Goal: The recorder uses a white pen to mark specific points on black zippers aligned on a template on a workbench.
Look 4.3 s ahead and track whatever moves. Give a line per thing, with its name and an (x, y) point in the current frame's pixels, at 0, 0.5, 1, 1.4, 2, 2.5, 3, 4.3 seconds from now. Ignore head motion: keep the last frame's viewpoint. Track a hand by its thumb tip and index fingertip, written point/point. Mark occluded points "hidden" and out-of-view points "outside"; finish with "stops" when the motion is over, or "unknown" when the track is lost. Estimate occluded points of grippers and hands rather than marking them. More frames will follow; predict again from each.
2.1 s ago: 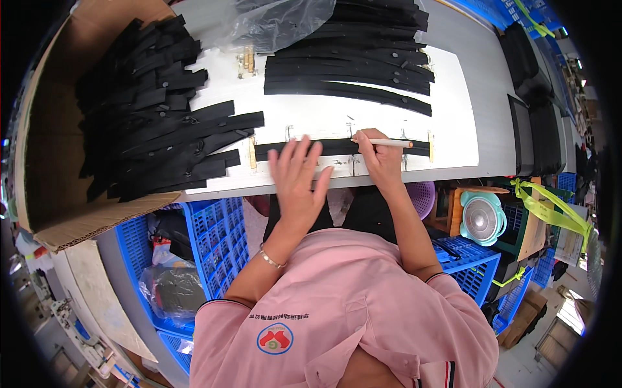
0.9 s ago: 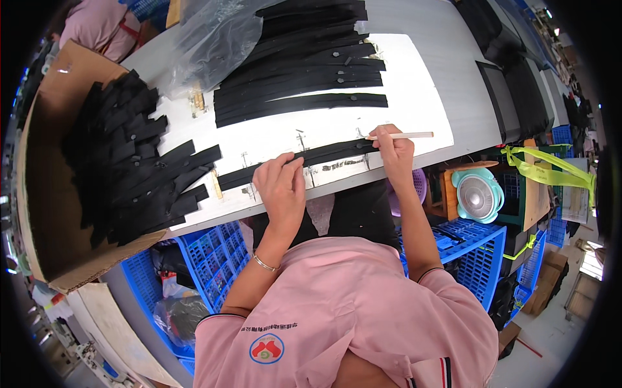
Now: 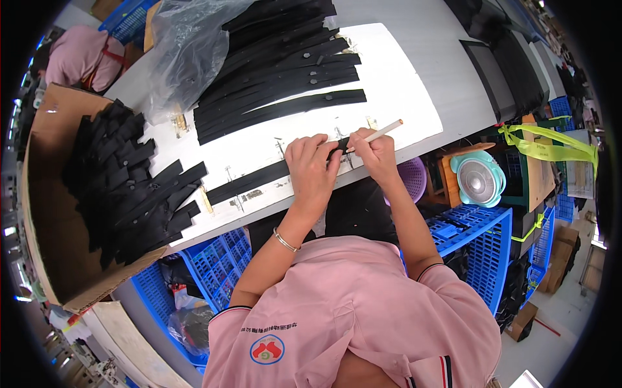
white pen: (376, 135) (388, 132) (329, 128) (328, 115) (361, 172) (377, 167) (369, 165) (266, 165)
black zipper: (284, 169) (290, 158) (265, 141) (262, 114) (273, 113) stops
black zipper: (160, 195) (160, 195) (157, 203) (153, 210) (269, 167) (274, 165) (260, 172) (257, 174)
left hand: (337, 154)/(334, 146) (301, 156)/(299, 142) (195, 174)/(189, 166) (253, 163)/(252, 153) (299, 179)/(282, 152) (261, 195)/(239, 176) (257, 200)/(232, 184) (259, 199)/(234, 183)
right hand: (352, 135)/(349, 143) (362, 130)/(354, 137) (308, 133)/(322, 114) (308, 113)/(319, 100) (346, 165)/(353, 138) (358, 161)/(372, 139) (358, 148)/(354, 134) (244, 178)/(247, 180)

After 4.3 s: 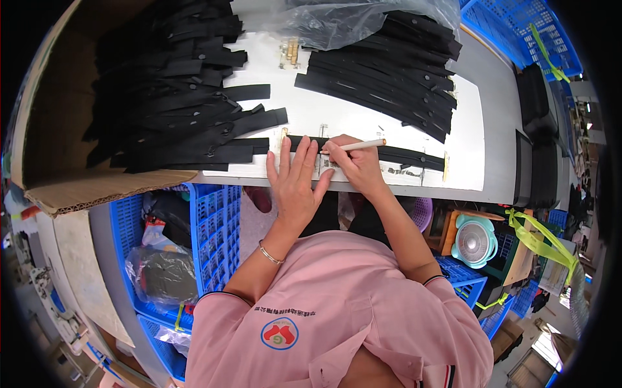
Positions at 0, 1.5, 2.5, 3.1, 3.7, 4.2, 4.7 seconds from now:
white pen: (356, 145) (404, 155) (442, 162) (440, 164) (453, 174) (440, 164) (431, 153)
black zipper: (369, 151) (370, 153) (364, 153) (363, 154) (365, 146) (374, 112) (374, 112)
left hand: (327, 172)/(314, 144) (365, 181)/(363, 156) (406, 170)/(408, 156) (409, 164)/(409, 157) (392, 164)/(395, 143) (301, 132)/(301, 109) (249, 110)/(248, 100)
right hand: (329, 146)/(326, 149) (384, 149)/(379, 155) (429, 152)/(421, 153) (424, 156)/(418, 161) (441, 161)/(430, 165) (427, 155)/(420, 158) (422, 146)/(415, 144)

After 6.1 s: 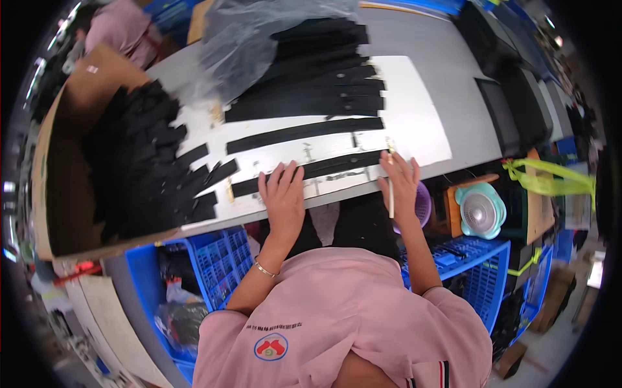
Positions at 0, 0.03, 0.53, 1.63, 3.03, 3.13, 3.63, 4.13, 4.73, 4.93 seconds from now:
white pen: (391, 189) (391, 190) (395, 189) (293, 175) (340, 163) (340, 163) (343, 166) (368, 165) (391, 153) (388, 154)
left hand: (300, 187)/(299, 171) (298, 188)/(296, 172) (273, 202)/(260, 184) (277, 202)/(259, 181) (270, 201)/(254, 181) (284, 197)/(270, 175) (306, 183)/(303, 176) (304, 184)/(302, 177) (355, 168)/(354, 161) (355, 167)/(353, 162)
right hand: (377, 179)/(381, 160) (379, 179)/(382, 162) (386, 175)/(385, 161) (269, 177)/(270, 177) (318, 160)/(319, 166) (318, 161)/(319, 166) (320, 165)/(321, 173) (343, 164)/(339, 175) (372, 148)/(366, 155) (369, 148)/(365, 154)

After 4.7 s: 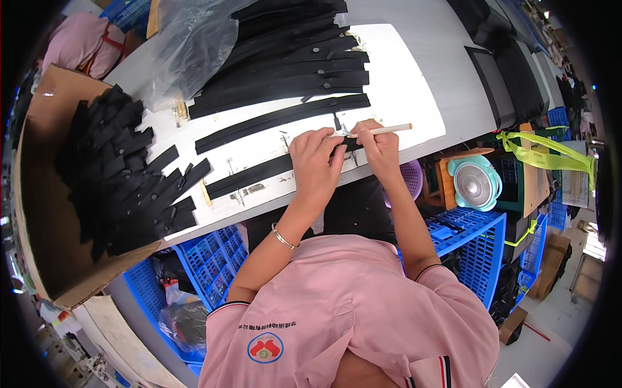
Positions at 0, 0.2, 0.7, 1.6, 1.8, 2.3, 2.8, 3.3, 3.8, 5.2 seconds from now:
white pen: (381, 130) (378, 131) (374, 133) (346, 119) (361, 138) (371, 171) (389, 161) (347, 172) (274, 162) (335, 141)
black zipper: (288, 163) (288, 163) (287, 161) (274, 120) (282, 124) stops
black zipper: (163, 200) (163, 200) (163, 200) (177, 203) (235, 184) (276, 158) (286, 159) (284, 162) (284, 161) (289, 160)
left hand: (342, 150)/(340, 142) (342, 149)/(339, 143) (340, 148)/(337, 142) (228, 161)/(225, 150) (304, 161)/(299, 143) (295, 169)/(292, 151) (258, 198)/(235, 177) (260, 200)/(239, 182) (264, 200)/(239, 181) (268, 200)/(246, 178)
right hand: (359, 126)/(352, 133) (356, 126)/(351, 132) (353, 134)/(352, 141) (327, 112)/(337, 101) (341, 124)/(346, 115) (356, 167)/(361, 146) (374, 153)/(376, 139) (321, 155)/(312, 143) (249, 166)/(247, 165) (311, 138)/(304, 146)

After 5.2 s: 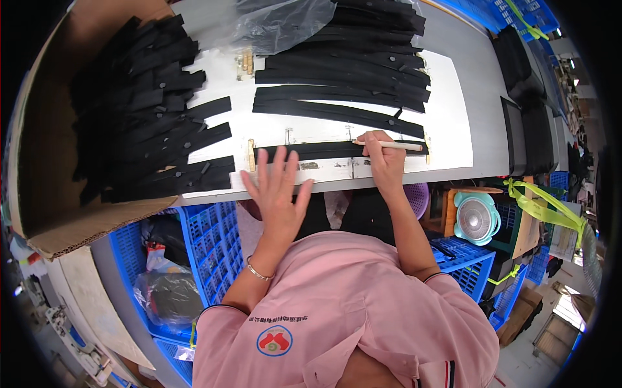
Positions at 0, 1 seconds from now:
left hand: (308, 182)/(295, 155) (342, 182)/(339, 156)
right hand: (368, 135)/(358, 140) (357, 144)/(354, 154)

